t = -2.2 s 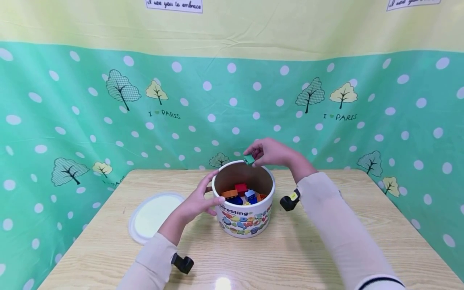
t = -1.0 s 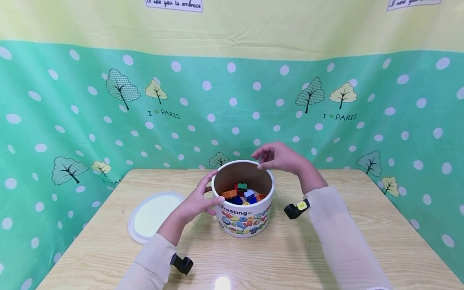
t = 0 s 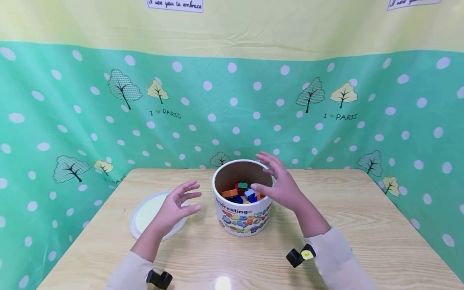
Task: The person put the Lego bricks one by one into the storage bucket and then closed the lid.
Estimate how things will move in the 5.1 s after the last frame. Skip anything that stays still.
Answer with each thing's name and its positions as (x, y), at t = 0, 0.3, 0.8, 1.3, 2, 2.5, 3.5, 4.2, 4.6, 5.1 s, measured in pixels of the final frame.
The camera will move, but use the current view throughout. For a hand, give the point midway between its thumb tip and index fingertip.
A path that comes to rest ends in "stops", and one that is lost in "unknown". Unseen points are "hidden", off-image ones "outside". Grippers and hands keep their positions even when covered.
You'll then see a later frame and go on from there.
white round bucket lid: (153, 215) (153, 215) (153, 215) (153, 215) (153, 215) (157, 216) (156, 215) (156, 210) (155, 209) (146, 198)
left hand: (194, 195) (178, 197) (147, 199) (123, 205) (117, 214) (125, 221) (125, 225) (123, 220) (121, 218) (111, 206)
right hand: (252, 171) (245, 174) (224, 184) (186, 208) (180, 210) (178, 217) (183, 206) (181, 204) (177, 204) (173, 196)

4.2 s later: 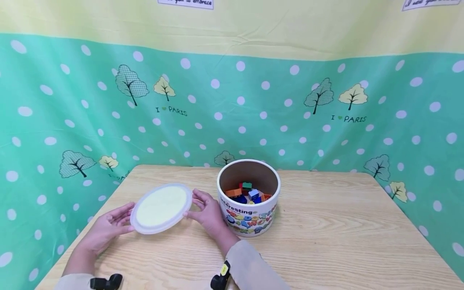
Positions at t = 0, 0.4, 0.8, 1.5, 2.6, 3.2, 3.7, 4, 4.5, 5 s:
white round bucket lid: (162, 208) (160, 207) (152, 196) (188, 175) (242, 158) (251, 154) (250, 163) (250, 166) (249, 173) (249, 178)
left hand: (128, 217) (126, 215) (116, 203) (152, 176) (200, 156) (209, 151) (213, 162) (216, 171) (217, 177) (218, 184)
right hand: (185, 202) (182, 202) (178, 194) (217, 174) (278, 159) (287, 149) (281, 155) (281, 159) (277, 174) (275, 181)

